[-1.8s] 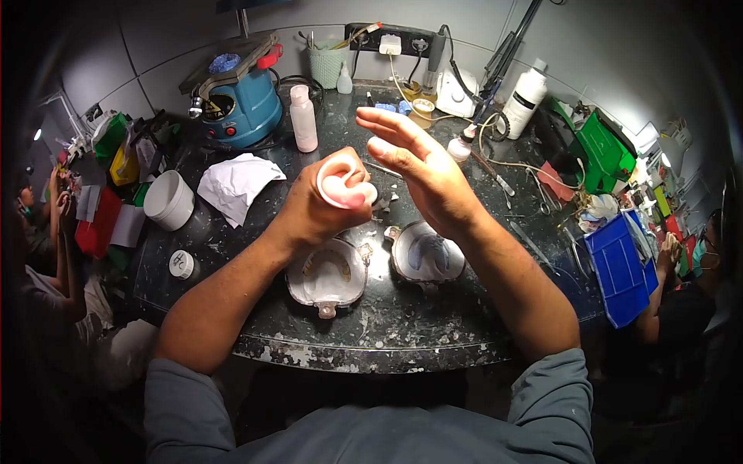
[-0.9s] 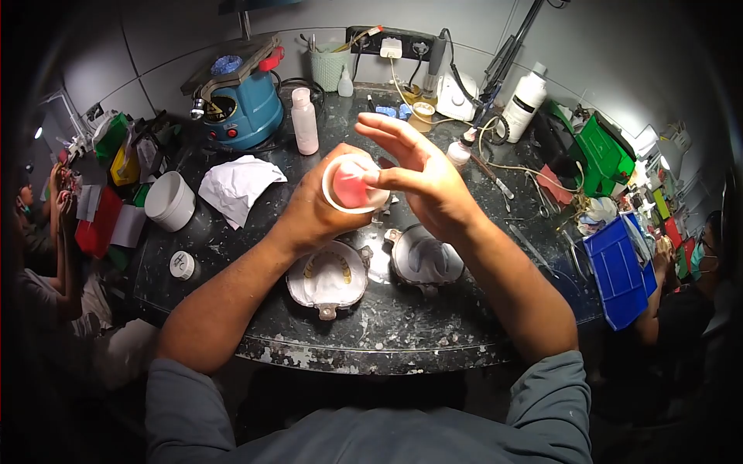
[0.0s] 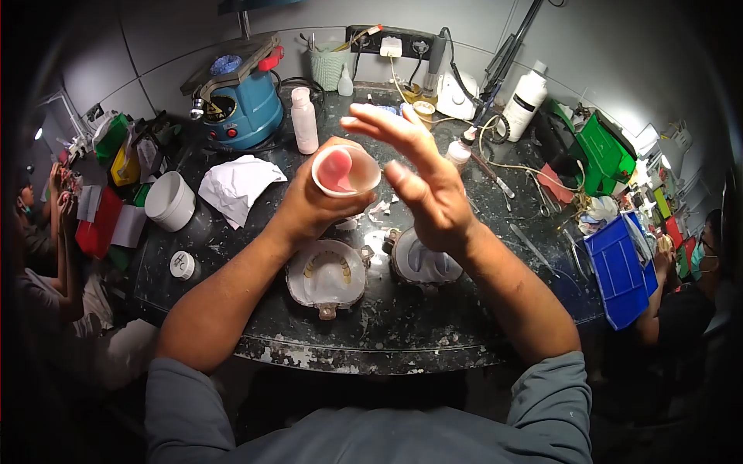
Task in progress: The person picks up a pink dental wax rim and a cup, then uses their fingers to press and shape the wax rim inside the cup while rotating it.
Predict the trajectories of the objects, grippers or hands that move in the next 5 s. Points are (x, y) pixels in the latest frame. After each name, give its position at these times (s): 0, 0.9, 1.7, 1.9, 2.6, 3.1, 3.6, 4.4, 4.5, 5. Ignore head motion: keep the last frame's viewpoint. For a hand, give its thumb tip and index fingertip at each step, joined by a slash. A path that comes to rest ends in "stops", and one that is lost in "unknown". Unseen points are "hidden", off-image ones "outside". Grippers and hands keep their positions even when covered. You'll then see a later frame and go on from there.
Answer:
small flexible white mixing cup: (345, 172) (332, 175) (339, 180) (328, 172) (331, 172) (330, 169) (330, 161) (326, 166) stops
pink dental wax lump: (336, 171) (329, 175) (336, 184) (328, 181) (329, 179) (333, 174) (320, 160) (326, 174) (330, 171) (348, 150)
left hand: (373, 198)/(366, 155) (360, 206)/(340, 185) (370, 203)/(357, 148) (367, 197)/(355, 156) (367, 190)/(353, 151) (365, 184)/(351, 170) (364, 180)/(350, 158) (365, 184)/(346, 160) (357, 183)/(340, 171) (375, 184)/(358, 146)
right hand: (387, 170)/(362, 113) (408, 151)/(380, 104) (360, 220)/(325, 154) (361, 220)/(328, 171) (350, 211)/(326, 146) (376, 184)/(379, 104) (374, 194)/(364, 124) (359, 189)/(341, 137) (385, 173)/(373, 109) (359, 204)/(332, 141)

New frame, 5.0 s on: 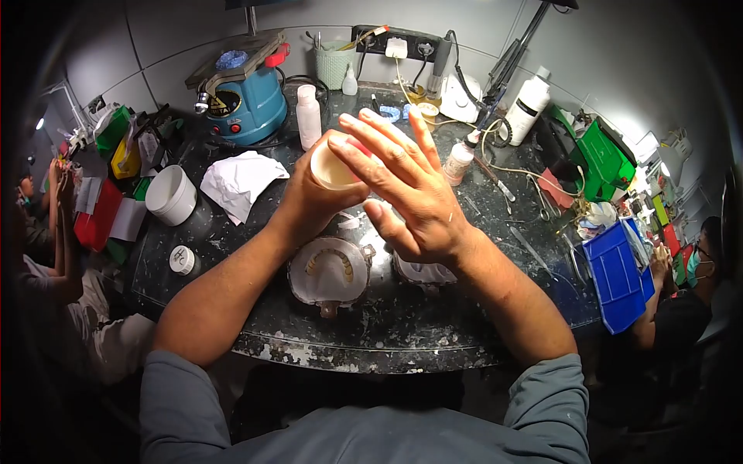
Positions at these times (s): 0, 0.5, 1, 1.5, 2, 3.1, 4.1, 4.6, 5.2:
pink dental wax lump: (355, 148) (343, 165) (338, 177) (342, 166) (343, 169) (328, 164) (335, 171) (319, 158) (339, 169)
left hand: (380, 183)/(364, 146) (371, 184)/(358, 145) (370, 190)/(353, 168) (374, 189)/(366, 162) (384, 200)/(359, 149) (364, 183)/(349, 174) (366, 180)/(353, 155) (359, 182)/(344, 172) (367, 182)/(354, 141)
right hand: (365, 202)/(340, 139) (351, 216)/(329, 170) (377, 169)/(361, 120) (363, 193)/(349, 140) (355, 202)/(337, 149) (371, 187)/(360, 142) (377, 174)/(368, 130) (383, 179)/(370, 126) (369, 191)/(351, 134)

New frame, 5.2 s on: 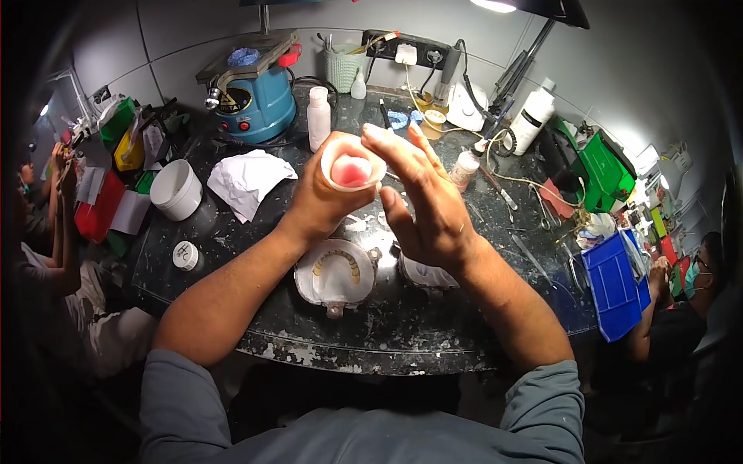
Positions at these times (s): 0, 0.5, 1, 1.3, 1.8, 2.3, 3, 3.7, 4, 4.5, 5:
small flexible white mixing cup: (352, 166) (345, 170) (349, 166) (351, 170) (351, 171) (347, 167) (362, 183) (352, 169) stops
pink dental wax lump: (351, 172) (342, 171) (367, 157) (362, 163) (348, 176) (347, 171) (356, 186) (343, 174) (345, 173) (347, 166) (350, 172)
left hand: (378, 186)/(366, 145) (375, 194)/(357, 179) (383, 184)/(370, 148) (385, 192)/(373, 150) (380, 188)/(367, 150) (384, 188)/(366, 154) (386, 201)/(377, 177) (383, 196)/(369, 163) (382, 189)/(368, 156) (369, 184)/(358, 157) (371, 182)/(358, 155)
right hand: (382, 195)/(370, 138) (402, 180)/(400, 123) (394, 186)/(380, 128) (375, 194)/(365, 139) (369, 203)/(354, 143) (369, 205)/(353, 150) (385, 178)/(393, 118) (403, 158)/(410, 152) (407, 141)/(412, 124) (356, 205)/(350, 153) (354, 210)/(354, 156)

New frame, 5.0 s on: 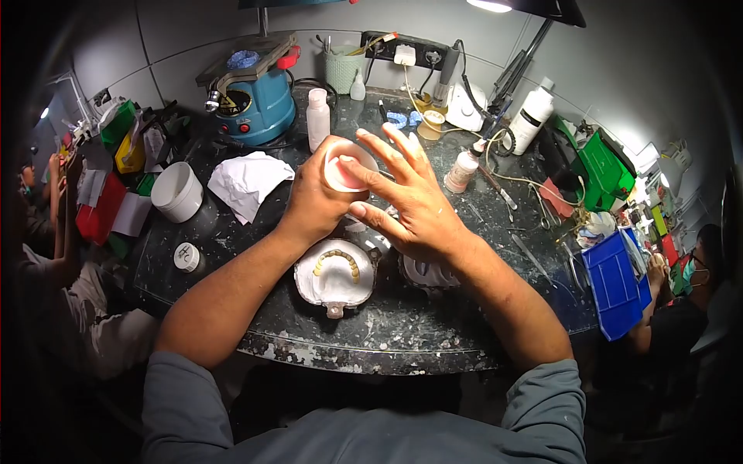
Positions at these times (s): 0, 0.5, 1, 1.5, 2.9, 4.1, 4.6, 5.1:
small flexible white mixing cup: (348, 169) (332, 161) (349, 168) (347, 168) (347, 167) (334, 161) (341, 163) (348, 168)
pink dental wax lump: (349, 173) (331, 160) (351, 166) (342, 171) (337, 167) (332, 163) (334, 164) (346, 172)
left hand: (370, 183)/(357, 156) (359, 175)/(342, 178) (381, 189)/(366, 145) (374, 185)/(360, 153) (378, 188)/(366, 165) (362, 180)/(353, 164) (370, 182)/(357, 151) (376, 190)/(364, 158)
right hand: (353, 211)/(353, 158) (378, 187)/(383, 129) (374, 197)/(361, 143) (389, 207)/(363, 141) (389, 197)/(369, 143) (388, 177)/(384, 134) (378, 190)/(370, 142) (374, 191)/(377, 134)

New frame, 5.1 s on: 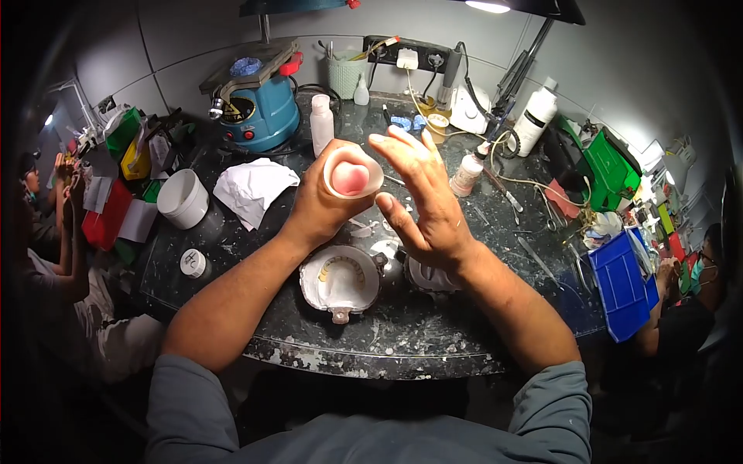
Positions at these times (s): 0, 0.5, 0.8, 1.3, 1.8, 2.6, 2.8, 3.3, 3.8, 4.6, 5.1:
small flexible white mixing cup: (352, 174) (335, 165) (328, 164) (348, 170) (346, 173) (351, 173) (350, 173) (346, 171) (325, 165) (350, 172) (351, 173)
pink dental wax lump: (349, 177) (334, 168) (322, 161) (345, 173) (344, 176) (349, 174) (348, 174) (344, 174) (323, 164) (348, 174) (347, 177)
left hand: (381, 195)/(368, 163) (363, 181)/(350, 166) (359, 177)/(341, 175) (376, 190)/(362, 156) (375, 187)/(360, 159) (379, 191)/(364, 154) (376, 195)/(362, 154) (372, 188)/(358, 156) (357, 178)/(340, 171) (376, 192)/(362, 153) (375, 193)/(361, 164)
right hand: (378, 196)/(379, 139) (382, 196)/(377, 140) (381, 200)/(374, 148) (361, 207)/(353, 160) (364, 213)/(359, 149) (368, 206)/(358, 150) (362, 202)/(358, 153) (368, 207)/(360, 153) (386, 194)/(377, 148) (366, 202)/(368, 149) (372, 205)/(372, 140)

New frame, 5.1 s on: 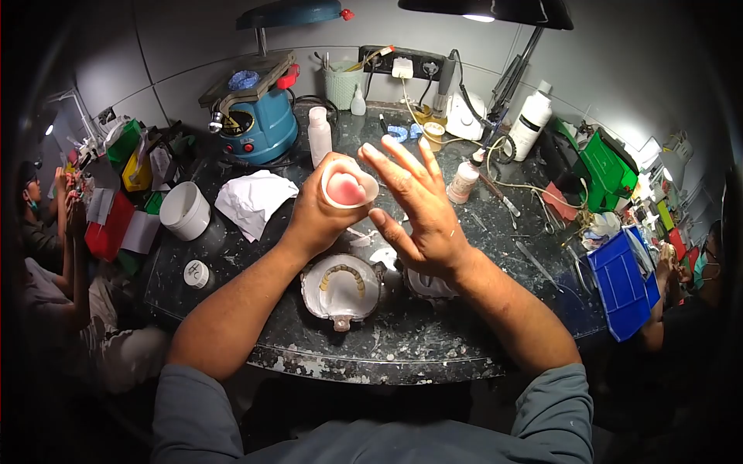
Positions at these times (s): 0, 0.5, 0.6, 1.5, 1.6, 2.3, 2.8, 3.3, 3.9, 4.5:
small flexible white mixing cup: (348, 184) (329, 178) (342, 179) (349, 185) (349, 186) (325, 176) (344, 184) (344, 184) (339, 179) (345, 184)
pink dental wax lump: (345, 188) (326, 177) (335, 180) (350, 188) (347, 188) (322, 173) (344, 186) (344, 187) (334, 181) (345, 187)
left hand: (372, 203)/(358, 175) (357, 190)/(342, 181) (372, 200)/(355, 164) (374, 205)/(360, 171) (372, 204)/(359, 172) (355, 186)/(337, 182) (372, 204)/(356, 167) (369, 201)/(355, 168) (363, 192)/(346, 179) (369, 200)/(354, 163)
right hand: (369, 215)/(367, 152) (376, 209)/(371, 159) (380, 201)/(380, 167) (357, 227)/(358, 163) (357, 225)/(355, 171) (372, 208)/(370, 158) (346, 236)/(345, 173) (359, 228)/(350, 173) (371, 210)/(369, 157) (355, 231)/(351, 169)

